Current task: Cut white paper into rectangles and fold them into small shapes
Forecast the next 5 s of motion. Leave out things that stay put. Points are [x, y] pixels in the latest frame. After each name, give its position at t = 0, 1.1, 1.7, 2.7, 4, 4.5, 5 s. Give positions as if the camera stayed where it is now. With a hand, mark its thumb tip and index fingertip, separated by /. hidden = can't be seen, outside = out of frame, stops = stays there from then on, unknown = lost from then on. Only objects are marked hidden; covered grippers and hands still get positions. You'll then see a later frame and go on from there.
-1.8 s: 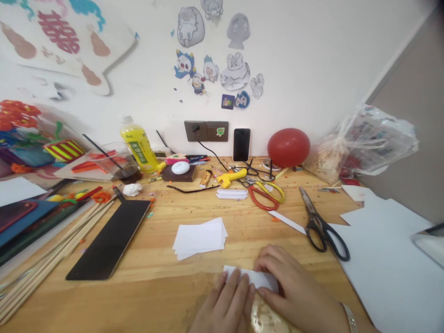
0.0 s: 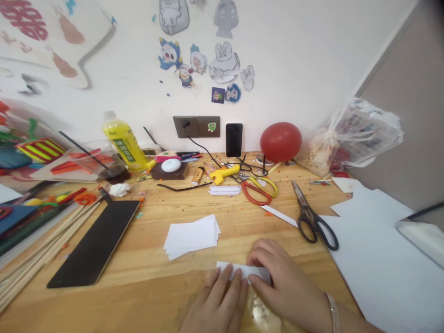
folded white paper rectangle: [243, 272] [242, 274] [242, 296] [242, 292] [242, 279] stops
left hand: [236, 300]/[247, 282] [214, 306]/[210, 266] [231, 297]/[238, 286] [241, 318]/[245, 305] [238, 299]/[241, 310] [241, 296]/[244, 304] [239, 298]/[246, 306]
right hand: [258, 278]/[253, 275] [274, 279]/[266, 270] [256, 302]/[251, 301] [259, 318]/outside [254, 300]/[256, 302] [255, 298]/[255, 299] [252, 318]/[255, 304]

